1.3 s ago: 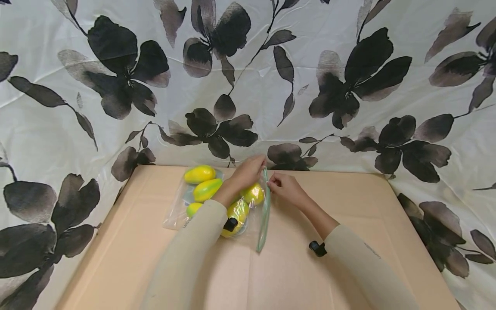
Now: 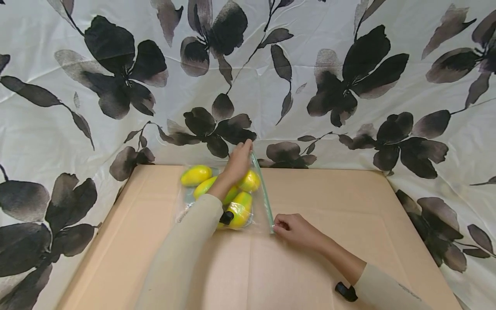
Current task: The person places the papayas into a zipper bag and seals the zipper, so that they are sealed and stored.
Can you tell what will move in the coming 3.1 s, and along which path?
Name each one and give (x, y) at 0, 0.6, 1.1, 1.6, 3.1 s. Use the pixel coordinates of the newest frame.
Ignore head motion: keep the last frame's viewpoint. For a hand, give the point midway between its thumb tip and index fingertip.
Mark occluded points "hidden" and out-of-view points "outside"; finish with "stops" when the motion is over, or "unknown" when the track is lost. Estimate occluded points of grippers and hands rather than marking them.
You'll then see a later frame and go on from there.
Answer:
clear zipper bag of yellow papayas: (224, 196) (227, 200) (227, 200) (228, 199) (262, 203)
left hand: (250, 151) (252, 160) (251, 168) (208, 178) (228, 196)
right hand: (273, 232) (276, 227) (275, 191) (266, 188) (300, 196)

